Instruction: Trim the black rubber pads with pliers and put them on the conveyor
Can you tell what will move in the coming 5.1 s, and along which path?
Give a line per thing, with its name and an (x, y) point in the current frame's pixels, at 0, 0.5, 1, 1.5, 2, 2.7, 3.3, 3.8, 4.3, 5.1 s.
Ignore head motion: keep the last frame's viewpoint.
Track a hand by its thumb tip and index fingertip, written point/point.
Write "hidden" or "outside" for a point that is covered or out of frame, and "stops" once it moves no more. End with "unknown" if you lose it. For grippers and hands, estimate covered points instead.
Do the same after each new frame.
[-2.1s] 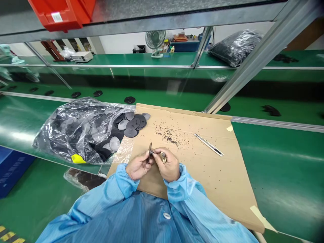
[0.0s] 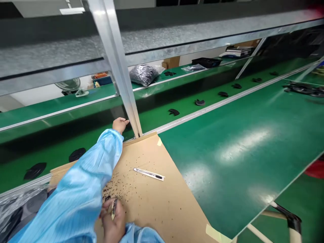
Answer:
cutting pliers: (114, 208) (93, 231) outside outside outside outside outside outside (98, 235) outside
black rubber pad: (117, 148) (51, 204) outside outside outside outside outside outside outside outside
left hand: (128, 120)/(126, 121) (56, 197)/(54, 192) outside outside outside/(46, 241) (56, 242)/(63, 237) outside/(66, 237) outside/(71, 237) outside outside
right hand: (102, 209)/(102, 208) outside/(89, 215) outside outside outside/(78, 239) outside outside outside (89, 238)/(89, 228) outside

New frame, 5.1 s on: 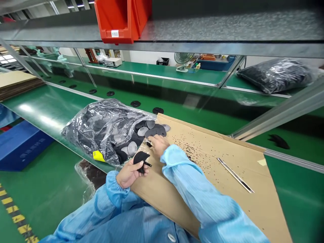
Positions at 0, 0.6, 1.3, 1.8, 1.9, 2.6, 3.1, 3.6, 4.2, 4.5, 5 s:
cutting pliers: (150, 143) (184, 158) (186, 165) (192, 165) (192, 167) (195, 166) (195, 167) (195, 168) (195, 173) (198, 167) (205, 167)
black rubber pad: (141, 160) (164, 161) (164, 160) (166, 161) (168, 161) (170, 161) (169, 161) (171, 159) (173, 161) (172, 126) (177, 114)
thin black disc: hidden (176, 164) (177, 163) (182, 165) (185, 165) (185, 166) (185, 166) hidden hidden hidden hidden
left hand: (144, 163)/(145, 160) (173, 165)/(170, 155) (177, 165)/(174, 157) (182, 165)/(177, 158) (183, 166)/(180, 159) (187, 168)/(184, 160) (186, 168)/(183, 161) (180, 162)/(178, 158) (181, 163)/(178, 161) (182, 127)/(178, 121) (186, 145)/(184, 139)
right hand: (152, 146)/(149, 140) (176, 164)/(176, 156) (178, 165)/(179, 162) (182, 167)/(182, 161) (183, 167)/(183, 161) (186, 167)/(185, 161) (185, 168)/(186, 161) (185, 166)/(186, 161) (188, 167)/(187, 164) (191, 162)/(192, 159) (198, 161)/(198, 159)

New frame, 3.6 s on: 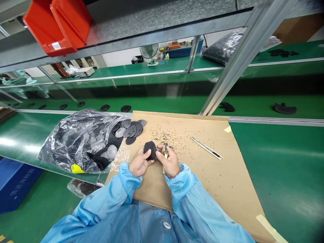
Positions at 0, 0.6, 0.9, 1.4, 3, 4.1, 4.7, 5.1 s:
cutting pliers: (165, 153) (165, 157) (169, 150) (175, 149) hidden (157, 154) stops
black rubber pad: (150, 151) (153, 151) (149, 119) (143, 107) stops
black rubber pad: (227, 107) (227, 107) (227, 107) (227, 107) hidden (149, 153) (143, 150) (143, 151)
left hand: (152, 151)/(151, 148) (154, 151)/(153, 151) (150, 118)/(146, 114) (158, 134)/(156, 129) (174, 151)/(169, 138) (150, 146)/(150, 146) (146, 148)/(145, 142) (147, 149)/(145, 143)
right hand: (156, 153)/(158, 149) (158, 153)/(157, 151) (162, 148)/(164, 145) (167, 145)/(168, 143) unknown

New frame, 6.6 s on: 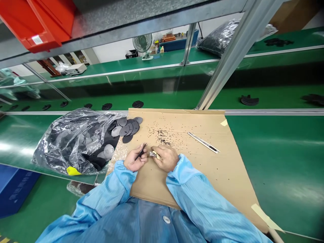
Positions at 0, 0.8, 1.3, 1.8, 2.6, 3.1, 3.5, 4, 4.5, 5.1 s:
cutting pliers: (155, 155) (153, 157) (152, 156) (156, 154) (160, 150) (159, 141) (137, 128) (148, 128) (157, 152) (161, 146)
black rubber pad: (141, 151) (144, 152) (144, 153) (144, 147) (131, 145) (137, 148) (127, 155) (125, 150) (138, 147) (142, 147)
thin black disc: hidden hidden hidden hidden hidden hidden hidden (144, 131) (146, 149) (150, 146)
left hand: (145, 145)/(147, 145) (148, 145)/(149, 145) (147, 144)/(148, 144) (147, 140)/(148, 140) (139, 148)/(139, 141) (135, 146)/(136, 146) (127, 161)/(127, 158) (127, 155)/(131, 150) unknown
right hand: (154, 155)/(152, 151) (154, 159)/(150, 153) (155, 159)/(152, 155) (156, 155)/(153, 150) (158, 149)/(156, 145) (155, 141)/(154, 139) (136, 130)/(136, 127) (145, 131)/(148, 132) (147, 144)/(149, 148) (152, 146)/(152, 144)

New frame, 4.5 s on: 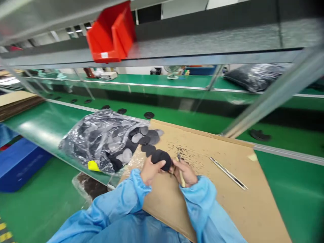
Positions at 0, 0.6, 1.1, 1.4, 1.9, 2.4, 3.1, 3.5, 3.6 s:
cutting pliers: (181, 171) (184, 165) (184, 169) (186, 170) (184, 170) (183, 173) (185, 169) (187, 167) (188, 168)
black rubber pad: (160, 159) (180, 162) (185, 165) (186, 166) (186, 165) (187, 165) (184, 157) (186, 117) (179, 117)
thin black disc: (169, 164) (173, 163) (177, 165) (177, 166) (177, 166) hidden hidden hidden hidden
right hand: (172, 160)/(171, 164) (175, 163)/(174, 161) (175, 165)/(176, 168) (174, 168)/(175, 167) (174, 165)/(175, 167) (177, 168)/(174, 165) (178, 164)/(178, 161) (181, 163)/(180, 161) (181, 163)/(180, 161)

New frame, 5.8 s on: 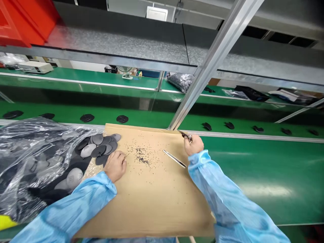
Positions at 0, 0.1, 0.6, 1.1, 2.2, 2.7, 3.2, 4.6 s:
cutting pliers: hidden (177, 150) (146, 174) (135, 179) (138, 173) (137, 174) (130, 180) (129, 182)
black rubber pad: hidden (169, 146) (121, 175) (115, 178) (119, 172) (121, 175) (123, 179) (126, 181)
left hand: (125, 160)/(126, 157) (125, 160)/(127, 159) (125, 168)/(121, 162) (117, 170)/(115, 164) (118, 169)/(114, 161) (120, 163)/(119, 165) (125, 166)/(126, 168) (127, 168)/(126, 169)

